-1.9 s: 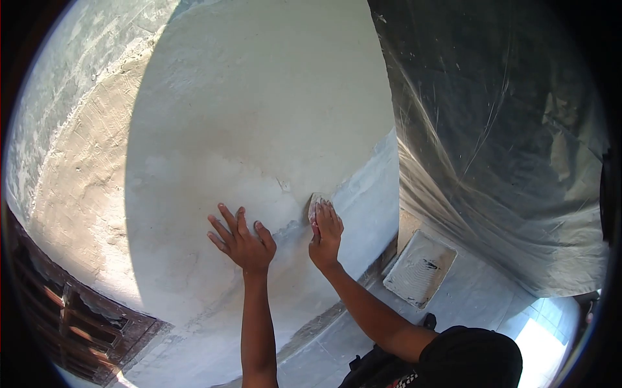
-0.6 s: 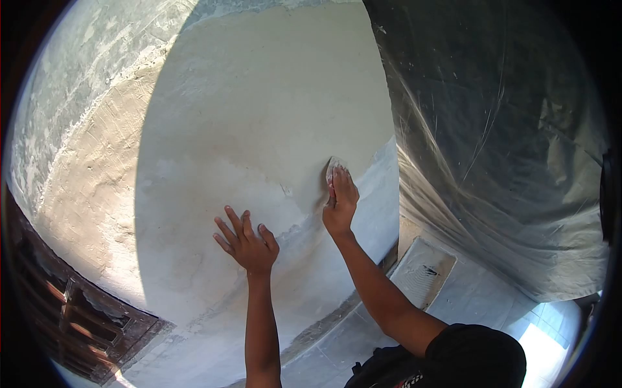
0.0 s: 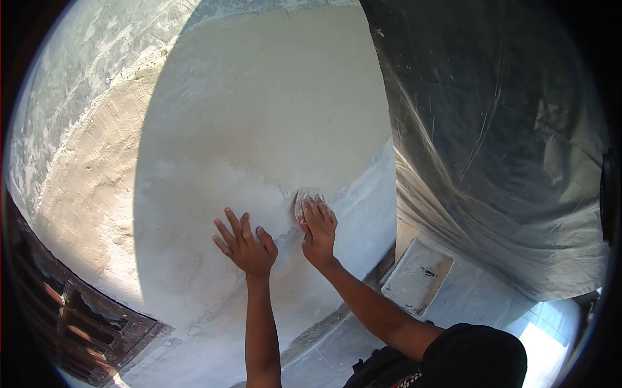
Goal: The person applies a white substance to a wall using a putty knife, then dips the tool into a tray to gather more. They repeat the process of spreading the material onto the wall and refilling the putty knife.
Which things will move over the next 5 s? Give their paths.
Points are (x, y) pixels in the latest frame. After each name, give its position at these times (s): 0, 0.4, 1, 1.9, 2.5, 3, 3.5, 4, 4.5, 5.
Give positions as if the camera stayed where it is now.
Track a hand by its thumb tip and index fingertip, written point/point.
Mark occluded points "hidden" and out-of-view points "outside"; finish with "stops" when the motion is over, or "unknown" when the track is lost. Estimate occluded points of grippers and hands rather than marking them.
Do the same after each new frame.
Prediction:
red plaster-covered putty knife: (307, 205) (338, 182) (324, 213) (342, 173) (329, 191) (330, 165) (333, 176) (325, 220) (317, 253) (321, 245)
right hand: (311, 227)/(305, 206) (335, 194)/(338, 176) (323, 227)/(324, 212) (340, 192)/(341, 176) (328, 204)/(330, 188) (332, 190)/(331, 170) (338, 197)/(334, 177) (335, 234)/(327, 223) (324, 265)/(318, 252) (326, 259)/(318, 246)

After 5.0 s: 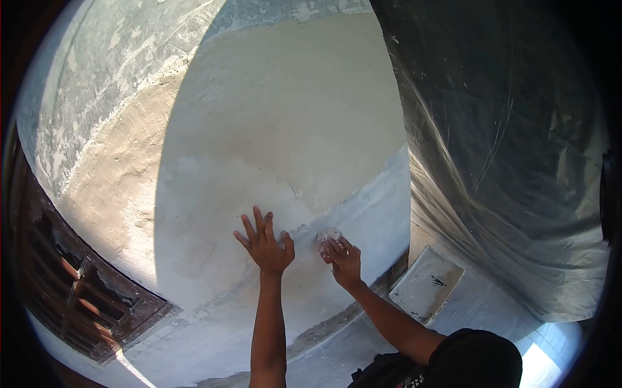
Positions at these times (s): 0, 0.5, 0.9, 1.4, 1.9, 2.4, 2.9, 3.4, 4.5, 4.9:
red plaster-covered putty knife: (329, 243) (422, 299) (430, 275) (419, 286) (418, 284) (416, 281) (418, 283) (417, 289) (417, 280) (420, 291)
left hand: (280, 232)/(264, 214) (390, 322)/(377, 309) (410, 315)/(397, 313) (415, 313)/(409, 314) unknown
right hand: (333, 258)/(327, 244) (424, 296)/(423, 292) (433, 281)/(429, 277) (424, 290)/(416, 283) (424, 289)/(416, 283) (423, 285)/(415, 280) (423, 287)/(417, 281) (423, 292)/(416, 288) (423, 282)/(416, 278) (426, 293)/(418, 287)

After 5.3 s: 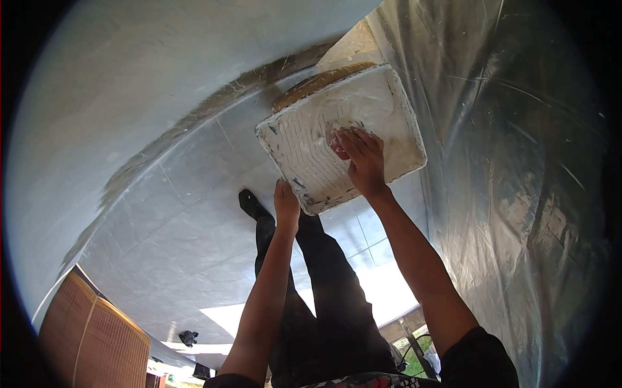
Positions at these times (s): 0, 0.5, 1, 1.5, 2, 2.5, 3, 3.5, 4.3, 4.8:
red plaster-covered putty knife: (342, 142) (326, 130) (328, 134) (337, 141) (364, 128) (330, 136) (361, 134) (412, 189) hidden hidden
left hand: (285, 183)/(295, 181) (285, 182)/(295, 178) (285, 182)/(295, 181) (285, 182)/(296, 179) (285, 183)/(296, 184) (285, 182)/(296, 182) (292, 186)/(271, 177) (307, 208)/(259, 164) unknown
right hand: (353, 157)/(340, 134) (334, 145)/(327, 125) (337, 143)/(327, 132) (338, 152)/(330, 133) (358, 133)/(358, 117) (336, 147)/(326, 129) (359, 141)/(355, 127) (413, 191)/(409, 173) unknown

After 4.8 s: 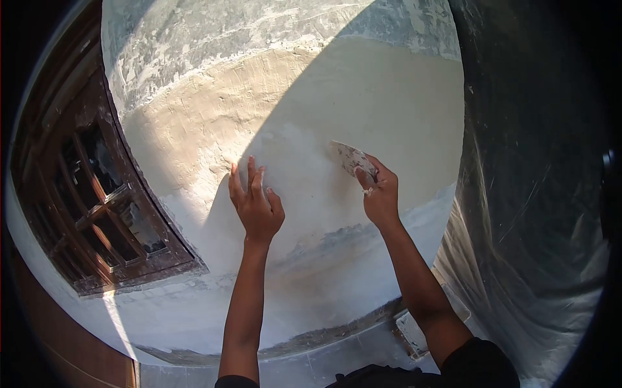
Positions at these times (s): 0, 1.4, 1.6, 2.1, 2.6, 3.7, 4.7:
red plaster-covered putty knife: (354, 162) (307, 147) (312, 179) (306, 168) (314, 176) (315, 173) (312, 142)
left hand: (267, 192)/(261, 169) (267, 191)/(263, 173) (267, 194)/(264, 175) (267, 195)/(263, 177) (267, 196)/(265, 177) (269, 201)/(266, 183) (270, 202)/(267, 183)
right hand: (356, 169)/(355, 156) (313, 169)/(300, 150) (318, 193)/(303, 177) (309, 181)/(298, 166) (320, 188)/(306, 173) (320, 188)/(305, 169) (318, 160)/(304, 139)

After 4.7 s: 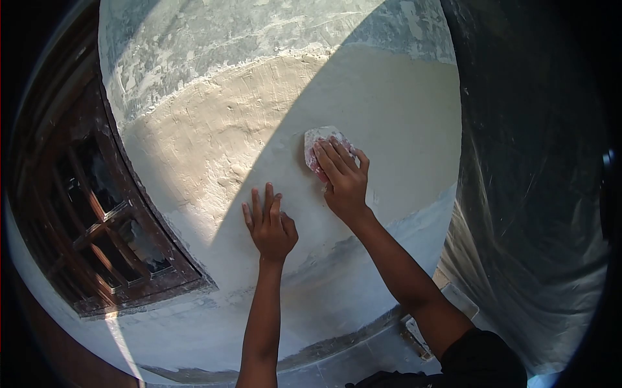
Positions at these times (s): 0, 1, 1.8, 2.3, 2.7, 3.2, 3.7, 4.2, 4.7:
red plaster-covered putty knife: (325, 150) (330, 175) (358, 223) (335, 206) (325, 188) (425, 301) (467, 319) (434, 322) (430, 339)
right hand: (330, 169)/(317, 148) (335, 181)/(337, 174) (360, 229)/(366, 221) (339, 223)/(333, 213) (332, 205)/(320, 189) (428, 300)/(426, 296) (467, 318)/(466, 315) (436, 327)/(433, 321) (431, 342)/(428, 334)

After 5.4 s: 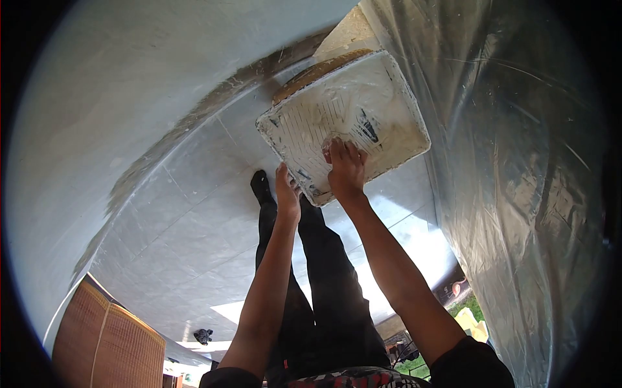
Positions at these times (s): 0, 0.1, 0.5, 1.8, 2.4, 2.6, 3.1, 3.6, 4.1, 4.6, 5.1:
red plaster-covered putty knife: (333, 150) (331, 160) (353, 175) hidden hidden hidden hidden hidden hidden hidden hidden
left hand: (280, 162)/(289, 160) (280, 162)/(289, 159) (290, 162)/(276, 154) unknown
right hand: (334, 164)/(333, 144) (332, 171)/(330, 152) (354, 175)/(352, 161) unknown

